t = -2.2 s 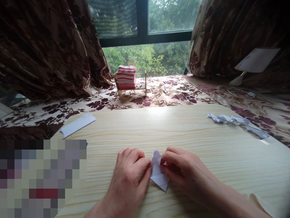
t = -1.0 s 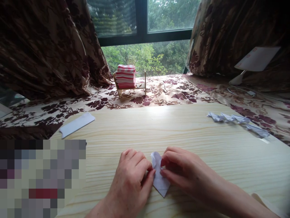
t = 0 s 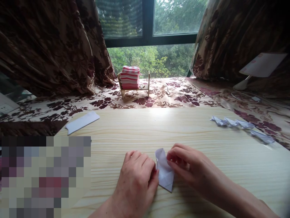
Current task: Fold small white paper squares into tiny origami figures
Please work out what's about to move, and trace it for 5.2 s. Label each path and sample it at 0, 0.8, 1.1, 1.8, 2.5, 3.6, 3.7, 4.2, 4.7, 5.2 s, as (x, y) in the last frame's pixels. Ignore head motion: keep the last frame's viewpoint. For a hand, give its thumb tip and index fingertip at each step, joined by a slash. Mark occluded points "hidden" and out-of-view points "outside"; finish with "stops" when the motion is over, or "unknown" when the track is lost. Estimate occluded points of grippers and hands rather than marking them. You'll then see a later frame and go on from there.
left hand: (154, 168)/(153, 177) (160, 178)/(165, 176) (162, 182)/(168, 172) (162, 181)/(170, 172) (161, 181)/(167, 171) (158, 177)/(167, 172) (157, 177)/(167, 172) (155, 177)/(167, 165) (156, 178)/(167, 167) (145, 161)/(149, 159)
right hand: (170, 162)/(171, 168) (171, 165)/(173, 172) (171, 163)/(168, 170) (168, 162)/(169, 168) (170, 165)/(170, 174) (179, 173)/(169, 180) (180, 173)/(167, 179) (180, 172)/(166, 175) (181, 172)/(165, 176) (180, 172)/(164, 177)

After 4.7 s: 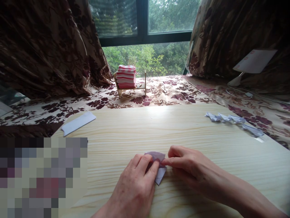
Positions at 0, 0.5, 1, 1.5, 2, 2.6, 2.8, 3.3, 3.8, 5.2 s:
left hand: (151, 174)/(162, 163) (141, 159)/(145, 156) (147, 159)/(154, 159) (147, 162)/(150, 167) (148, 162)/(154, 166) (150, 162)/(154, 167) (153, 164)/(154, 169) (149, 162)/(150, 170) (147, 171)/(155, 172) (144, 173)/(152, 173)
right hand: (176, 168)/(161, 172) (175, 168)/(160, 173) (175, 168)/(157, 170) (174, 168)/(157, 169) (174, 168)/(157, 168) (174, 168)/(158, 169) (174, 168)/(159, 172) (175, 169)/(156, 168) (176, 169)/(159, 171) (170, 165)/(152, 164)

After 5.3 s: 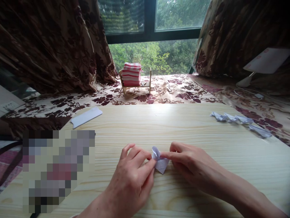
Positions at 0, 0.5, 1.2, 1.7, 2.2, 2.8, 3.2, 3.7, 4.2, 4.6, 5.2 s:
white folded origami paper: (159, 160) (159, 158) (161, 158) (161, 159) (160, 156) (161, 159) (159, 158) (158, 158) (152, 157) (157, 158) (158, 157)
left hand: (152, 167)/(160, 166) (168, 185)/(166, 162) (166, 185)/(164, 160) (168, 182)/(164, 159) (173, 180)/(166, 158) (165, 182)/(164, 160) (166, 181)/(162, 158) (168, 182)/(162, 157) (156, 188)/(154, 165) (165, 192)/(163, 164) (168, 184)/(163, 159)

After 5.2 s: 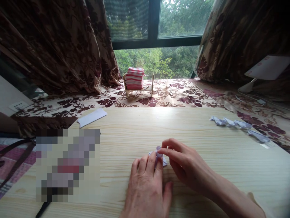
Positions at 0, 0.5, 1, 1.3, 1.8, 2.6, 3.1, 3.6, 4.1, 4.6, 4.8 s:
right hand: (171, 157)/(156, 155) (161, 157)/(155, 155) (164, 155)/(156, 153) (160, 151)/(159, 154) (160, 154)/(158, 154) (169, 154)/(157, 153) (170, 153)/(158, 149) (170, 155)/(155, 154) (167, 158)/(157, 161) (166, 156)/(156, 157) (164, 157)/(157, 155)

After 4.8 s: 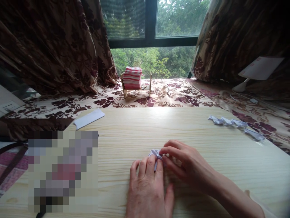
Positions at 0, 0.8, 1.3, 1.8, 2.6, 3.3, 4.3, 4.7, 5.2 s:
white folded origami paper: (157, 157) (157, 158) (157, 157) (157, 157) (161, 161) (159, 160) (161, 164) (161, 164) (160, 159)
left hand: (168, 182)/(163, 161) (170, 180)/(162, 161) (169, 180)/(162, 161) (169, 181)/(162, 161) (154, 161)/(161, 162) (151, 154)/(154, 157) (153, 161)/(154, 164) (154, 161)/(155, 164) (153, 156)/(156, 161)
right hand: (165, 159)/(159, 157) (164, 156)/(159, 157) (164, 158)/(157, 158) (165, 159)/(157, 158) (171, 159)/(157, 162) (170, 158)/(157, 162) (164, 157)/(159, 153) (165, 158)/(165, 160) (164, 155)/(165, 158)

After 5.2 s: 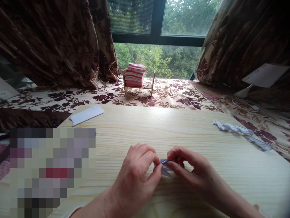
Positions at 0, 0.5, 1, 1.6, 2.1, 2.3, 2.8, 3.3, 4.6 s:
white folded origami paper: (164, 167) (167, 166) (167, 169) (168, 158) (173, 160) (173, 160) (171, 163) (170, 160) (170, 166)
left hand: (157, 162)/(161, 169) (161, 164)/(160, 170) (165, 165)/(166, 173) (165, 152)/(167, 152) (170, 156)/(171, 157) (169, 156)/(171, 156) (172, 156)/(173, 161) (168, 156)/(172, 177) (169, 156)/(177, 162)
right hand: (168, 162)/(169, 165) (169, 161)/(171, 168) (169, 163)/(170, 170) (178, 157)/(180, 160) (179, 153)/(175, 161) (180, 152)/(175, 162) (174, 157)/(174, 164) (177, 156)/(176, 157) (175, 155)/(177, 168)

